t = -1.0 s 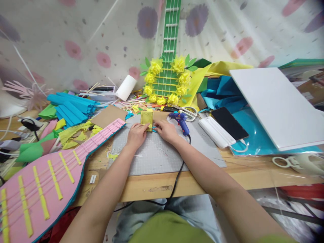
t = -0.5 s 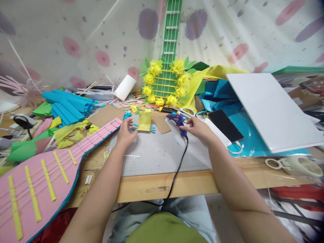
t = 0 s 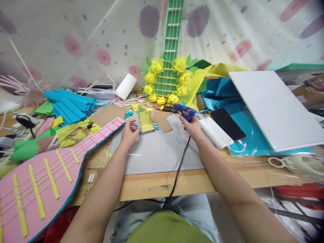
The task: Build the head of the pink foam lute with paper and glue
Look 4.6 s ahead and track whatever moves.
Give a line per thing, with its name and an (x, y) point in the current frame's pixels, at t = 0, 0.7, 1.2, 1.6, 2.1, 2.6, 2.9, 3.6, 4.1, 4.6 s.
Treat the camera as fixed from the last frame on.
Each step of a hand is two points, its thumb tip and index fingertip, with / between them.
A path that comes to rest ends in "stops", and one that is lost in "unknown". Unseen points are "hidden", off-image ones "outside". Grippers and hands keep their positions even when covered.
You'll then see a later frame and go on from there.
blue hot glue gun: (185, 111) (160, 120) (158, 120) (157, 119) (160, 119) (159, 119) (156, 120) (174, 114) stops
left hand: (128, 129)/(125, 121) (121, 128)/(120, 122) (134, 132)/(127, 116) (134, 132)/(128, 116) (133, 132)/(128, 116) (133, 132)/(128, 117) (133, 132)/(128, 117) (133, 131)/(128, 117) (132, 131)/(127, 117) (126, 130)/(126, 116)
right hand: (168, 117)/(169, 119) (146, 126)/(151, 125) (144, 126)/(150, 126) (143, 126)/(145, 122) (147, 126)/(150, 122) (146, 125)/(149, 121) (144, 126)/(144, 120) (160, 118)/(163, 123) (161, 117)/(165, 120) (164, 117)/(168, 112)

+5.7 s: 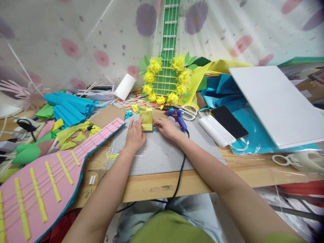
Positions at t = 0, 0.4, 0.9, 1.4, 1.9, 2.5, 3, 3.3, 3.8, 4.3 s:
left hand: (131, 133)/(134, 119) (132, 133)/(135, 119) (132, 133)/(136, 120) (132, 133)/(135, 121) (132, 133)/(135, 121) (133, 134)/(136, 122) (133, 134)/(136, 122) (133, 133)/(136, 122) (131, 132)/(135, 123) (127, 129)/(127, 121)
right hand: (147, 126)/(142, 127) (147, 126)/(143, 127) (147, 126)/(143, 127) (144, 128)/(141, 126) (142, 130)/(143, 130) stops

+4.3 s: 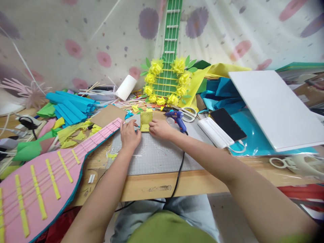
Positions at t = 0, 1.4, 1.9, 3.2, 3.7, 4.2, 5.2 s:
yellow paper-covered lute head with blue pegs: (146, 121) (146, 121) (147, 120) (145, 118) (144, 117) (141, 118) (140, 118)
left hand: (127, 129)/(128, 121) (132, 131)/(135, 123) (132, 131)/(136, 125) (128, 122)/(132, 115) (125, 122)/(132, 113) (125, 122)/(131, 114) (121, 125)/(127, 118)
right hand: (140, 131)/(142, 132) (140, 130)/(142, 131) (140, 130)/(142, 131) (150, 126)/(149, 122) (150, 127)/(149, 124) (146, 127)/(146, 122) (135, 126)/(134, 116)

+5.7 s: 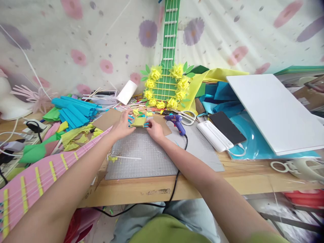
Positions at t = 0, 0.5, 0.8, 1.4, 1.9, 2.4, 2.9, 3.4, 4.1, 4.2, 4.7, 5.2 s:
yellow paper-covered lute head with blue pegs: (139, 122) (139, 120) (136, 120) (119, 102) (138, 114) (138, 116) (138, 117) (140, 118) (145, 122) stops
blue hot glue gun: (176, 121) (176, 121) (176, 121) (176, 121) (176, 121) (176, 121) (176, 121) (175, 119) (168, 120) stops
left hand: (123, 127)/(122, 111) (122, 126)/(125, 113) (120, 121)/(117, 106) (99, 97)/(84, 89) (120, 107)/(110, 100) (122, 111)/(113, 105) (119, 114)/(117, 112) (123, 117)/(119, 118) (128, 121)/(125, 121) stops
right hand: (137, 127)/(136, 125) (139, 126)/(138, 122) (148, 122)/(147, 118) (142, 130)/(139, 127) (127, 110)/(134, 110) (135, 113)/(133, 116) (171, 109)/(172, 112) (160, 120)/(163, 122) (154, 123)/(156, 130) stops

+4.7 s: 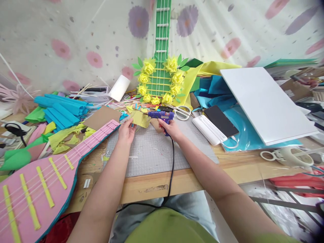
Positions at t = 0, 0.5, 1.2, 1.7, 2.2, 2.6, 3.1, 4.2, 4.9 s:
blue hot glue gun: (162, 116) (162, 116) (161, 117) (161, 117) (160, 118) (160, 118) (161, 117) (171, 112) (173, 116)
left hand: (122, 119)/(119, 119) (122, 119)/(118, 120) (122, 119)/(118, 120) (122, 119)/(118, 119) (122, 119)/(118, 119) (122, 119)/(118, 120) (122, 119)/(118, 120) (122, 118)/(117, 120) (123, 117)/(112, 117)
right hand: (147, 119)/(150, 126) (148, 119)/(151, 126) (147, 121)/(151, 127) (146, 121)/(151, 128) (146, 123)/(151, 129) (145, 122)/(151, 128) (146, 121)/(151, 127) (155, 115)/(158, 118) (156, 109)/(163, 102)

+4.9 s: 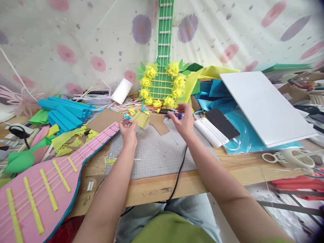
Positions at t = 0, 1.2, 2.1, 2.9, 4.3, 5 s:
yellow paper-covered lute head with blue pegs: (141, 119) (141, 119) (143, 120) (143, 122) (141, 118) (154, 125)
left hand: (126, 120)/(115, 119) (125, 120)/(117, 120) (125, 121)/(120, 121) (127, 121)/(121, 122) (129, 118)/(116, 115) (150, 131)/(138, 121)
right hand: (159, 111)/(165, 105) (133, 113)/(143, 118) (140, 113)/(146, 121) (140, 119)/(147, 118) (144, 127)/(150, 134) (141, 130)/(152, 113)

